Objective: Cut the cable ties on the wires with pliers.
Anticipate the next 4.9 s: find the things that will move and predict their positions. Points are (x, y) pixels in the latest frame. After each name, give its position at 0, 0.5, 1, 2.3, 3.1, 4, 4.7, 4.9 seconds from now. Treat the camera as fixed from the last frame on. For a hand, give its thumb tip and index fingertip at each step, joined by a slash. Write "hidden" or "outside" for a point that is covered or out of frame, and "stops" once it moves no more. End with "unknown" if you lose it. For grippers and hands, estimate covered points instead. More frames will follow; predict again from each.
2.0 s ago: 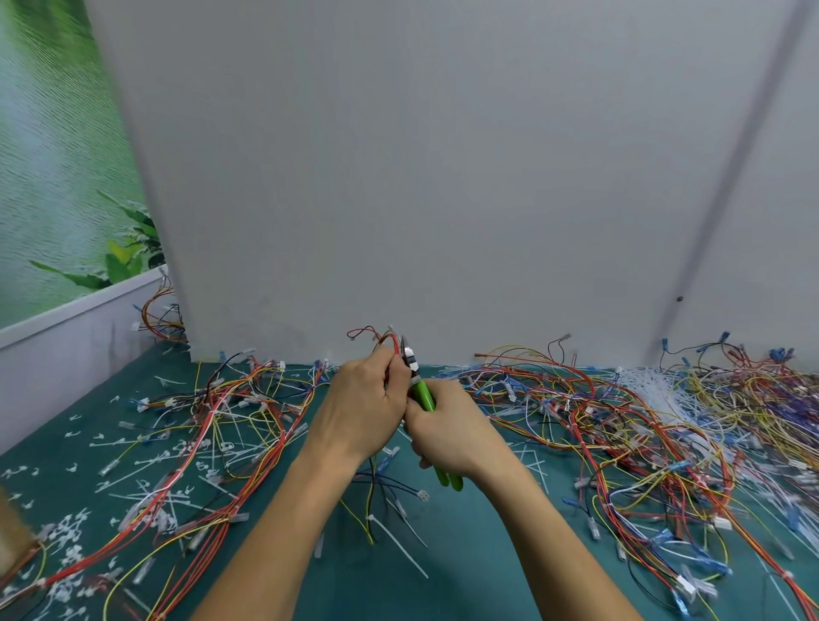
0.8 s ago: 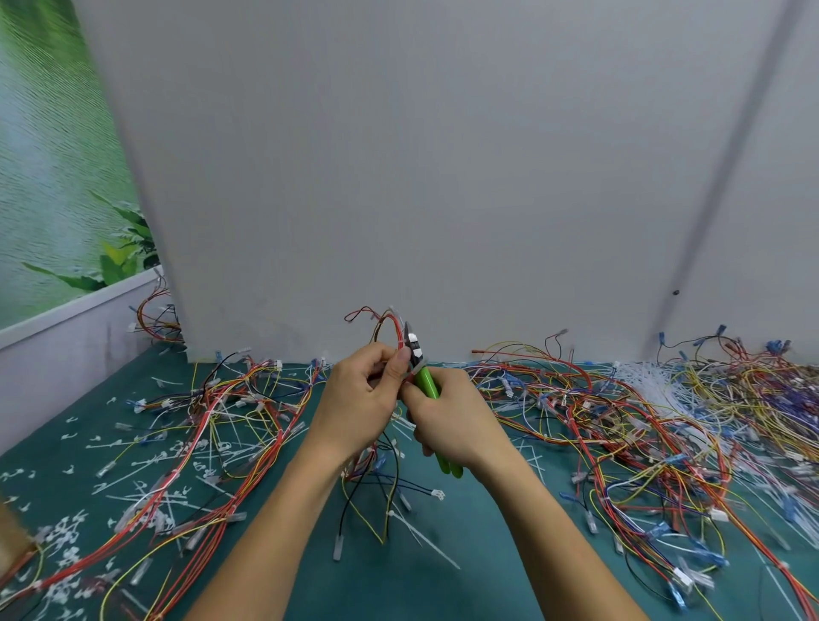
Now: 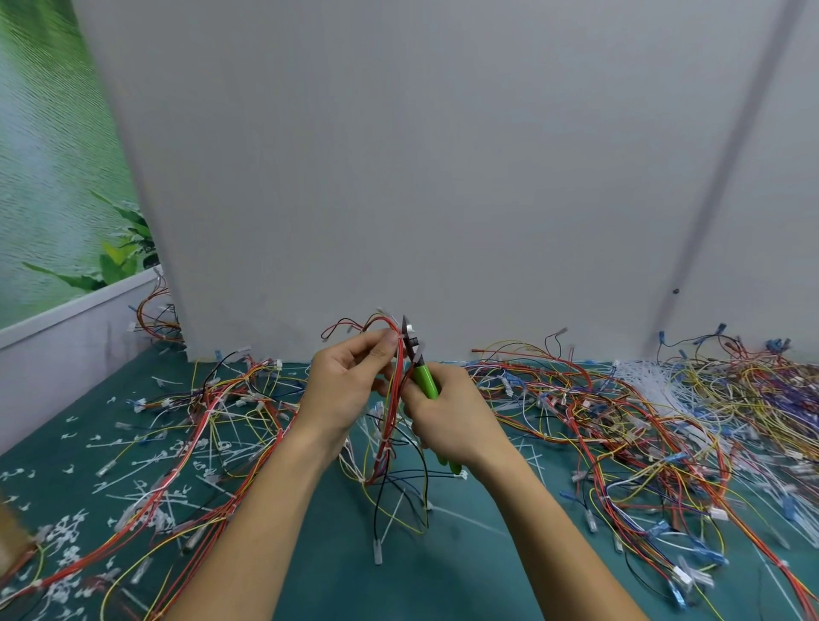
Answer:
left hand: (394, 335)/(408, 338) (385, 336)/(420, 330) (395, 341)/(411, 333) (400, 344)/(402, 322) (397, 333)/(404, 324) (394, 336)/(409, 330) (393, 332)/(395, 315) (395, 330)/(396, 315)
right hand: (400, 377)/(407, 406) (393, 383)/(406, 408) (400, 395)/(414, 411) (404, 386)/(416, 407) (402, 387)/(410, 406) (401, 389)/(406, 410) (398, 396)/(404, 401) (398, 402)/(402, 408)

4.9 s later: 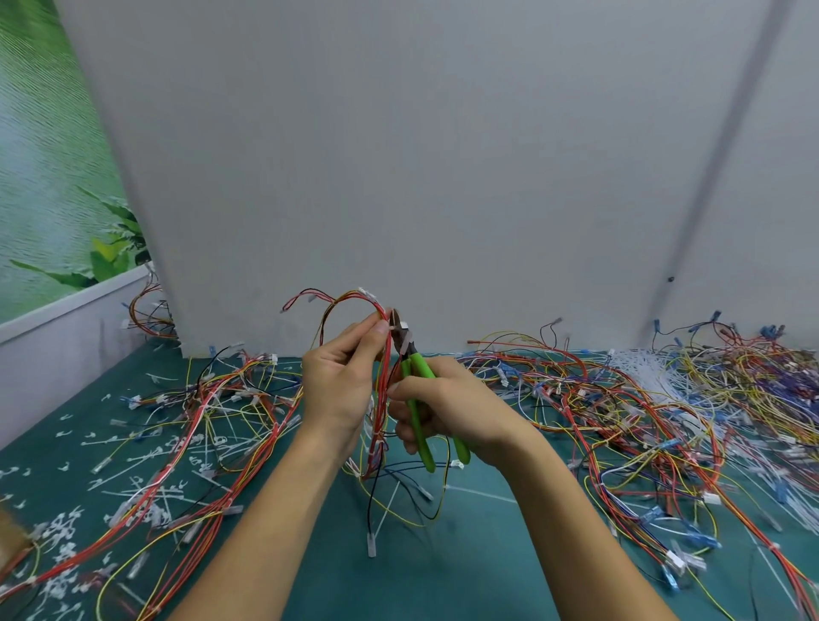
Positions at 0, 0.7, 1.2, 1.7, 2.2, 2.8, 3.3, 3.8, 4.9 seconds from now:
green-handled cutting pliers: (416, 370) (418, 367) (418, 368) (421, 374) (415, 370) (417, 373) (414, 371) (417, 371) (426, 356)
red, yellow and black wire harness: (386, 352) (385, 347) (386, 346) (389, 337) (382, 346) (379, 346) (380, 346) (380, 347) (366, 343)
left hand: (385, 321)/(387, 307) (380, 321)/(388, 309) (382, 323)/(386, 314) (386, 323)/(398, 309) (377, 319)/(378, 306) (375, 316)/(377, 306) (375, 315)/(379, 303) (374, 313)/(378, 301) (350, 305)/(369, 307)
right hand: (390, 394)/(394, 399) (385, 375)/(404, 394) (385, 381)/(400, 398) (383, 378)/(396, 395) (376, 390)/(381, 403) (372, 384)/(404, 403) (375, 385)/(394, 404) (377, 379)/(402, 401) (384, 368)/(385, 379)

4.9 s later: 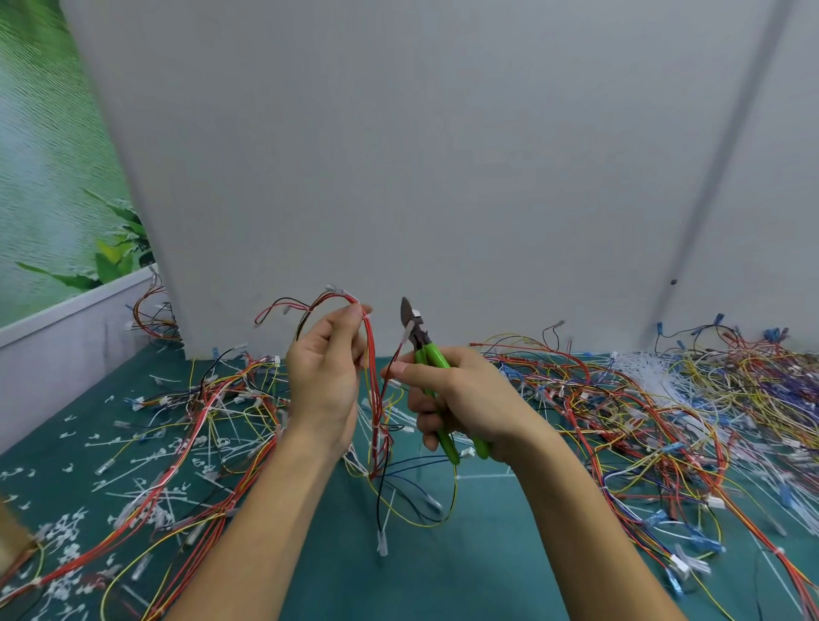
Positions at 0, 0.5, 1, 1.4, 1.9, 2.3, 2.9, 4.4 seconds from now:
green-handled cutting pliers: (430, 359) (431, 359) (439, 340) (441, 340) (448, 340) (460, 337) (470, 337) (419, 360)
red, yellow and black wire harness: (370, 346) (367, 353) (386, 349) (405, 348) (418, 348) (430, 356) (391, 347) (383, 349)
left hand: (354, 307)/(373, 310) (352, 311)/(383, 320) (374, 313)/(389, 320) (398, 329)/(413, 329) (408, 337)/(425, 361) (436, 395)/(434, 393) (389, 340)/(395, 338) (382, 332)/(384, 324)
right hand: (388, 370)/(389, 381) (399, 372)/(410, 349) (409, 340)/(400, 346) (402, 328)/(396, 338) (417, 337)/(407, 338) (429, 336)/(423, 334) (433, 337)/(437, 322) (369, 381)/(410, 344)

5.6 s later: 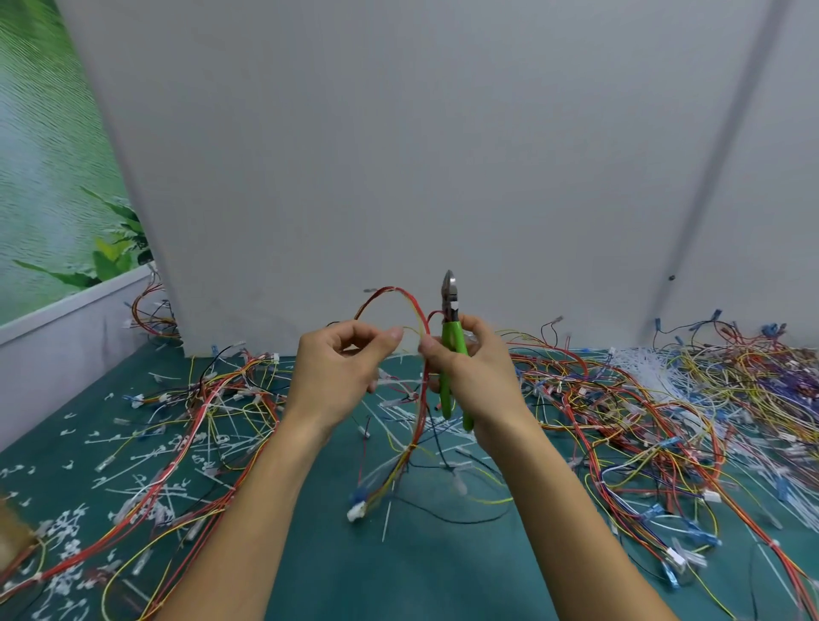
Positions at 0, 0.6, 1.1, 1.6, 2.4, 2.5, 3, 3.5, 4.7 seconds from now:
red, yellow and black wire harness: (424, 328) (428, 332) (413, 336) (419, 326) (403, 328) (402, 327) (405, 325) (410, 328) (415, 338)
left hand: (398, 330)/(391, 346) (416, 348)/(414, 360) (395, 331)/(397, 348) (399, 316)/(413, 341) (409, 334)/(428, 347) (413, 338)/(428, 337) (412, 339)/(416, 333) (416, 338)/(427, 339) (425, 349)/(434, 346)
right hand: (422, 336)/(437, 322) (432, 327)/(441, 320) (416, 335)/(429, 317) (411, 331)/(425, 324) (418, 326)/(416, 336) (419, 325)/(415, 337) (415, 332)/(422, 330) (419, 331)/(424, 332) (430, 328)/(434, 323)

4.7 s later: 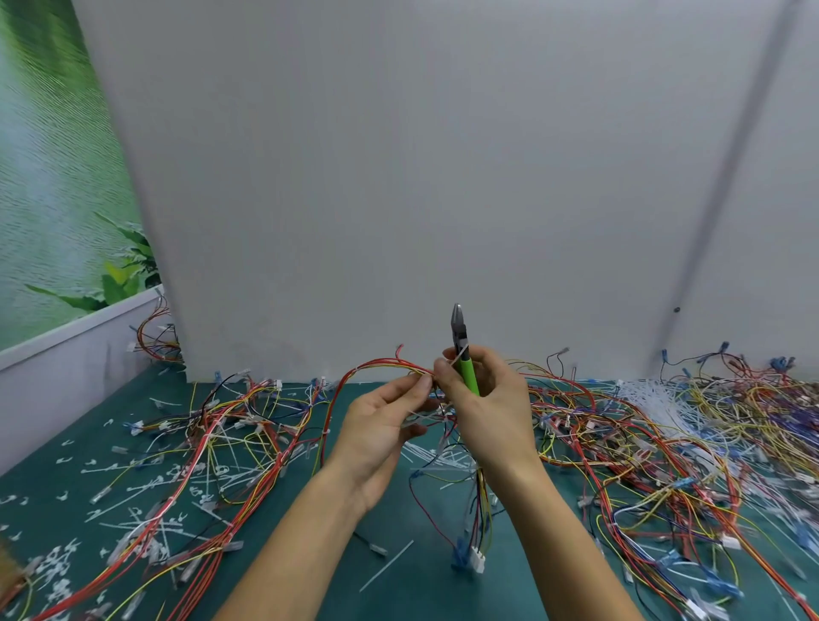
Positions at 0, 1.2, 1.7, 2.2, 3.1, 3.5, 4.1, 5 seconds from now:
green-handled cutting pliers: (467, 369) (474, 368) (511, 381) (451, 398) (444, 410) (440, 401) (436, 403) (432, 405)
red, yellow and black wire harness: (422, 371) (433, 365) (420, 365) (395, 366) (386, 364) stops
left hand: (433, 384)/(441, 379) (440, 378)/(453, 360) (433, 373)/(433, 369) (403, 371)/(405, 375) (389, 370)/(386, 361) (391, 371)/(393, 363) (394, 371)/(392, 365) (392, 369)/(397, 372)
right hand: (437, 362)/(441, 357) (442, 357)/(433, 361) (529, 349)/(511, 365) (432, 422)/(437, 400) (438, 437)/(416, 390) (427, 419)/(412, 385) (423, 421)/(407, 385) (407, 408)/(401, 388)

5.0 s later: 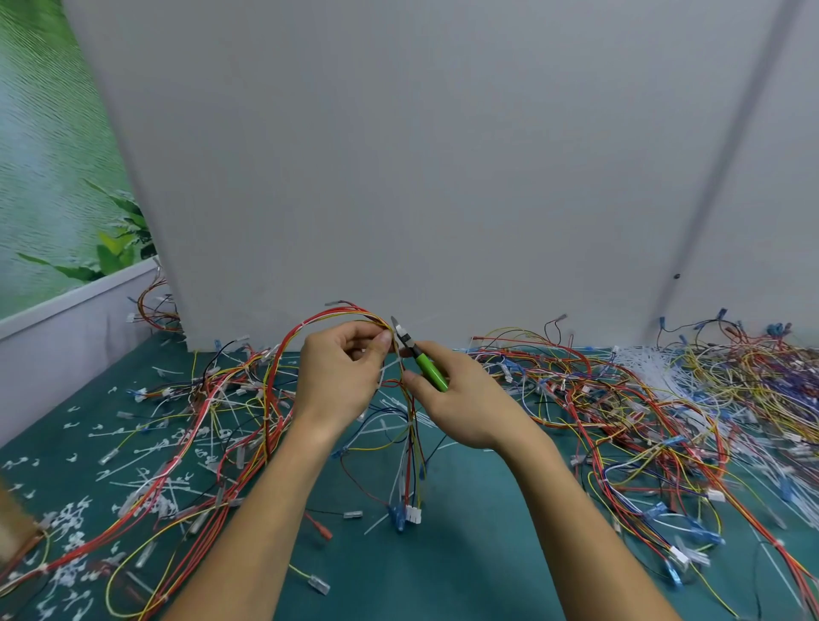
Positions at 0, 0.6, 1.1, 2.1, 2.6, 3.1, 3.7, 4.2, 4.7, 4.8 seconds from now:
green-handled cutting pliers: (429, 368) (422, 366) (421, 365) (434, 352) (424, 360) (464, 333) (440, 337) (451, 331) (458, 322) (454, 323)
red, yellow and black wire harness: (384, 325) (381, 324) (378, 322) (386, 323) (383, 322) (397, 331) (401, 325) (415, 320) (407, 333) (404, 333)
left hand: (389, 333)/(394, 335) (384, 329)/(390, 333) (381, 329)/(387, 331) (387, 329)/(390, 333) (382, 329)/(387, 329) (380, 329)/(401, 337) (384, 316)/(405, 325) (403, 340)/(418, 325) (417, 340)/(423, 345) (415, 341)/(423, 347)
right hand: (405, 370)/(398, 351) (393, 368)/(392, 360) (401, 366)/(392, 357) (410, 357)/(401, 356) (402, 362)/(392, 358) (434, 340)/(434, 329) (411, 353)/(424, 314) (432, 325)/(430, 326) (420, 328)/(432, 323) (418, 328)/(428, 324)

